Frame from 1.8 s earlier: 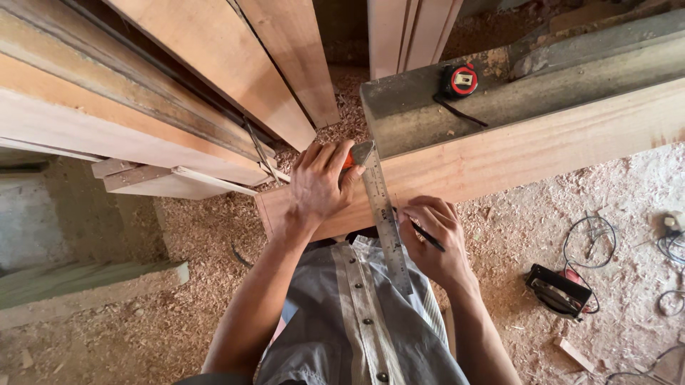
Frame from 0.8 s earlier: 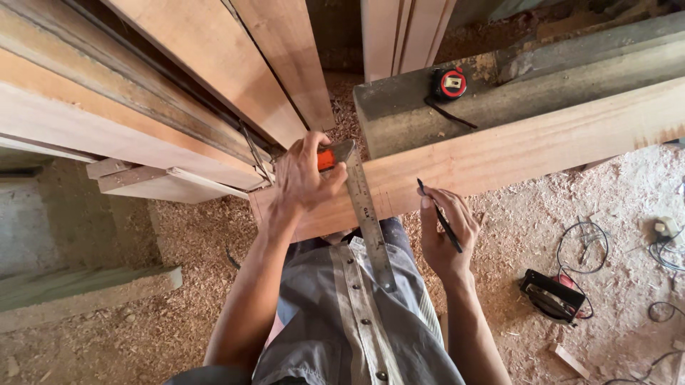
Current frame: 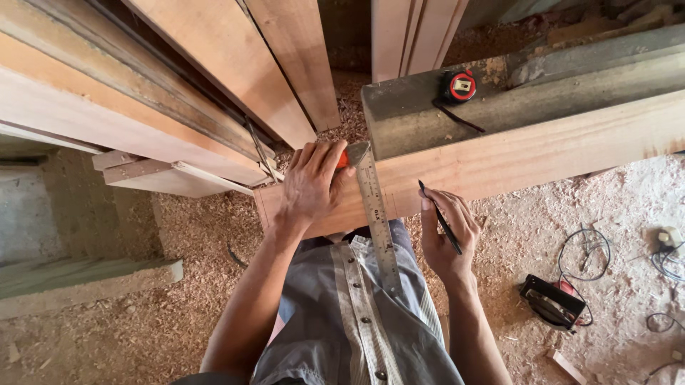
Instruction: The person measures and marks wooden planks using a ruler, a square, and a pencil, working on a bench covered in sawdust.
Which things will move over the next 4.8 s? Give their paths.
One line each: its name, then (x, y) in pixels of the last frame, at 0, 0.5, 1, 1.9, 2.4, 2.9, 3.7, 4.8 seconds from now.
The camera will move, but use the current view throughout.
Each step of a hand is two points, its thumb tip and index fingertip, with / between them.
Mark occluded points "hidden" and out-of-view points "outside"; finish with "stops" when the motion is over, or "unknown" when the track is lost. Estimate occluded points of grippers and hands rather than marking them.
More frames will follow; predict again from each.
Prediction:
steel try square with orange handle: (372, 203) (375, 201) (375, 201) (376, 196) (372, 240) (484, 241) (527, 227) (629, 139)
black pencil: (441, 217) (427, 230) (420, 234) (454, 239) (405, 271) (508, 261) (548, 256) (670, 157)
red and black tape measure: (459, 88) (459, 88) (459, 88) (459, 88) (459, 88) (459, 88) (459, 88) (464, 62)
left hand: (353, 167)/(341, 141) (355, 166)/(343, 141) (354, 165)/(340, 141) (343, 167)/(342, 138) (348, 247)/(328, 230) (448, 263)/(430, 237) (453, 125)/(447, 121) (461, 76)/(443, 53)
right hand: (426, 199)/(427, 190) (410, 215)/(410, 207) (400, 223)/(401, 215) (438, 215)/(433, 210) (400, 265)/(403, 238) (504, 252)/(506, 241) (542, 254)/(552, 229) (641, 157)/(655, 129)

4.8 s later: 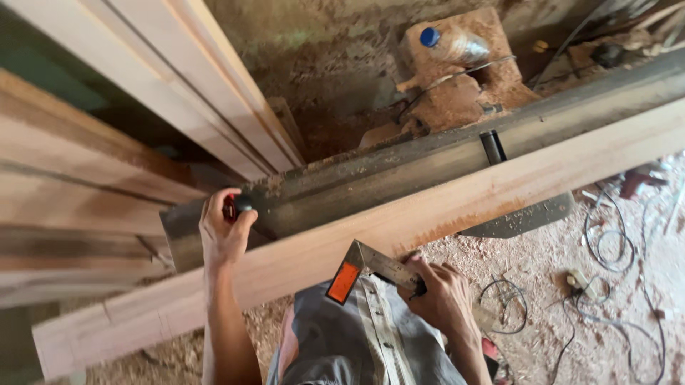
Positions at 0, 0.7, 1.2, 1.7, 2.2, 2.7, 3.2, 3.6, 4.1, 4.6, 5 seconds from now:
steel try square with orange handle: (392, 269) (474, 214) (458, 227) (465, 234) (448, 277) (413, 340) (384, 290) (393, 304) (405, 299) (423, 268) (458, 245)
black pencil: (418, 289) (511, 227) (495, 238) (503, 244) (492, 269) (453, 276) (424, 281) (430, 301) (445, 305) (477, 292) (514, 265)
red and black tape measure: (237, 206) (365, 215) (350, 199) (367, 208) (364, 176) stops
short narrow wooden plank: hidden hidden hidden hidden outside outside outside outside outside (278, 349) (313, 317)
left hand: (252, 210)/(236, 191) (378, 216)/(365, 195) (372, 200)/(364, 184) (389, 207)/(382, 189) (398, 294)/(432, 293) (462, 374)/(433, 362) outside outside outside outside outside/(346, 381)
right hand: (401, 286)/(408, 264) (487, 230)/(496, 206) (477, 235)/(486, 224) (485, 241)/(489, 223) (466, 282)/(457, 259) (418, 287)/(433, 304) (397, 294)/(397, 302) (410, 315)/(406, 316) (423, 318)/(417, 319) (449, 298)/(438, 297) (486, 259)/(491, 269)

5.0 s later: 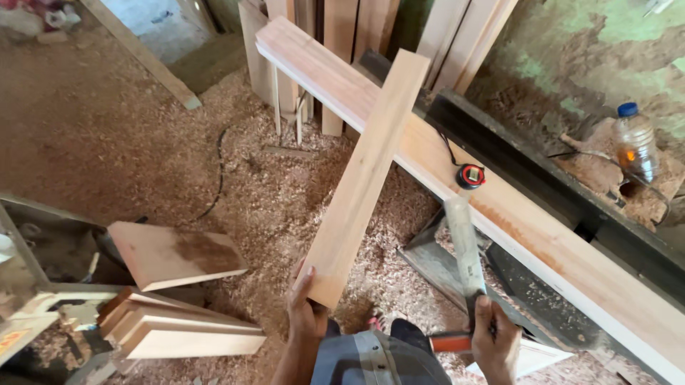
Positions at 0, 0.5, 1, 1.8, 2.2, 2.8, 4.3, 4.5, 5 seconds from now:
steel try square with orange handle: (471, 273) (418, 261) (407, 240) (402, 237) (398, 237) (399, 235) (404, 233) (413, 225) (400, 227)
black pencil: (492, 326) (464, 279) (452, 256) (445, 256) (441, 256) (442, 255) (448, 256) (454, 251) (443, 248)
short narrow wooden plank: (365, 180) (371, 164) (371, 156) (373, 158) (374, 158) (377, 162) (377, 159) (360, 152) (344, 148)
left hand: (309, 273)/(311, 256) (335, 251)/(332, 222) (332, 239)/(330, 218) (329, 238)/(328, 217) (327, 235)/(327, 215) (325, 237)/(326, 217) (326, 235)/(332, 216) (324, 227)/(354, 232) (320, 236)/(310, 212)
right hand: (479, 299)/(472, 315) (442, 264)/(458, 271) (429, 239)/(451, 249) (423, 239)/(443, 246) (421, 237)/(445, 252) (420, 236)/(445, 253) (425, 237)/(443, 250) (435, 228)/(446, 244) (419, 234)/(442, 244)

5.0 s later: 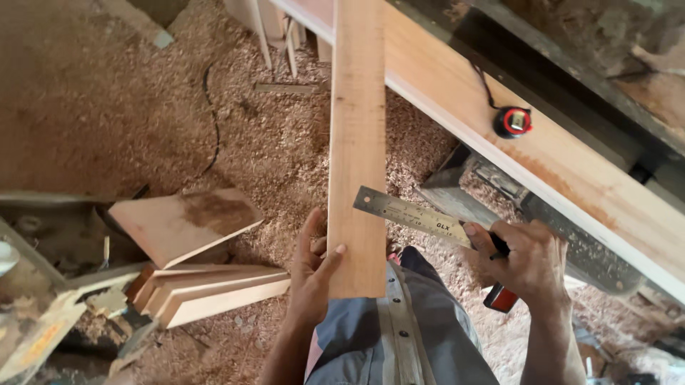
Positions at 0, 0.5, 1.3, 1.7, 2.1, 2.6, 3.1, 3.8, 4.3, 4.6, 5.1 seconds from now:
steel try square with orange handle: (439, 225) (422, 227) (418, 222) (417, 221) stops
black pencil: (499, 251) (482, 243) (476, 232) (475, 232) stops
right hand: (466, 235)/(496, 244) (449, 226)/(487, 238) (443, 217)/(480, 228) stops

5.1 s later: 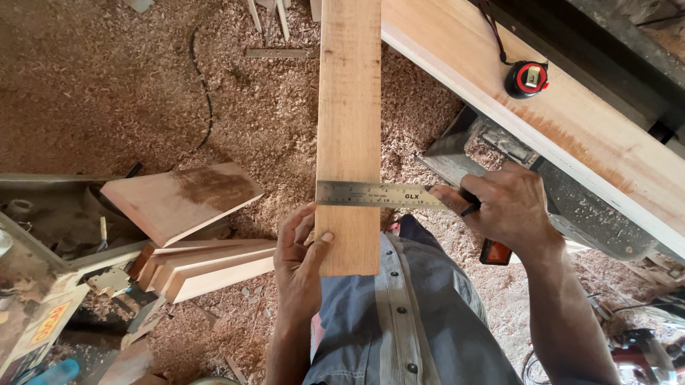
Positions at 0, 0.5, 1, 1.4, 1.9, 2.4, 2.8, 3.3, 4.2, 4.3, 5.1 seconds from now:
steel try square with orange handle: (410, 196) (409, 195) (410, 195) (411, 195) (410, 194) (418, 174) (376, 184) (341, 211) (347, 256) (373, 262) outside
black pencil: (470, 207) (469, 208) (470, 211) (472, 211) (473, 208) (483, 195) (445, 195) (393, 215) (388, 288) (406, 304) outside
red and black tape measure: (527, 79) (527, 79) (527, 79) (527, 79) (527, 79) (527, 79) (527, 79) (527, 79) (527, 79) (527, 79) (401, 140)
short narrow wooden plank: (349, 120) (347, 120) (347, 119) (348, 118) (347, 113) (270, 185) (280, 265) (279, 304) (192, 318) (192, 318) hidden
left hand: (326, 238)/(312, 207) (326, 237)/(311, 205) (326, 237)/(310, 204) (327, 236)/(310, 204) (332, 240)/(311, 196) (326, 348)/(310, 274) (303, 319)/(313, 290) (268, 313)/(277, 308) (244, 255)/(251, 253) (315, 253)/(319, 252) (407, 145)/(399, 123)
right hand: (435, 194)/(477, 203) (435, 193)/(475, 200) (435, 191)/(478, 201) (436, 192)/(477, 201) (436, 193)/(471, 194) (452, 177)/(462, 191) (410, 187)/(447, 193) (364, 213)/(401, 214) (367, 275)/(386, 286) (387, 284)/(403, 296) outside

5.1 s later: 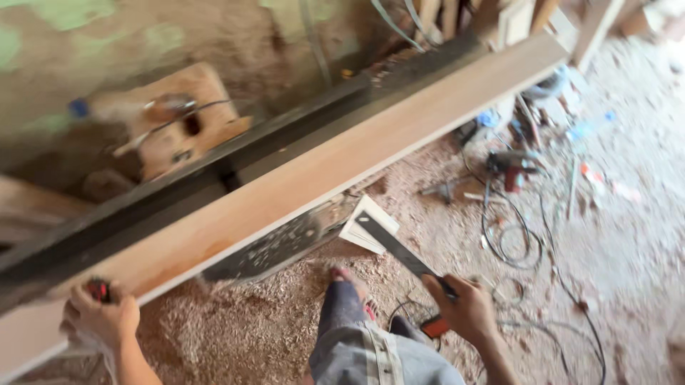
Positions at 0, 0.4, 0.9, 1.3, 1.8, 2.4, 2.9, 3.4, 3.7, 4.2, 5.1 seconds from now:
steel try square with orange handle: (411, 261) (367, 235) (457, 157) (526, 127) (527, 124) (522, 125) (527, 124) (526, 116) (525, 119) (526, 120) (528, 115)
black pencil: (449, 293) (410, 257) (490, 190) (558, 162) (564, 153) (559, 153) (560, 150) (559, 143) (562, 145) (563, 147) (559, 143)
red and black tape measure: (101, 291) (270, 233) (333, 185) (307, 185) stops
left hand: (114, 285)/(82, 288) (283, 230)/(257, 212) (361, 175)/(339, 152) (466, 109)/(461, 100) (506, 72)/(501, 64) (506, 65)/(500, 61) (507, 64)/(502, 58) (508, 59)/(504, 53) stops
right hand: (428, 281)/(438, 290) (387, 246)/(398, 257) (471, 171)/(477, 194) (543, 143)/(547, 163) (547, 137)/(557, 159) (542, 138)/(552, 156) (544, 135)/(552, 150) (543, 128)/(553, 142) (544, 131)/(552, 147) (545, 132)/(555, 150) (545, 127)/(555, 140)

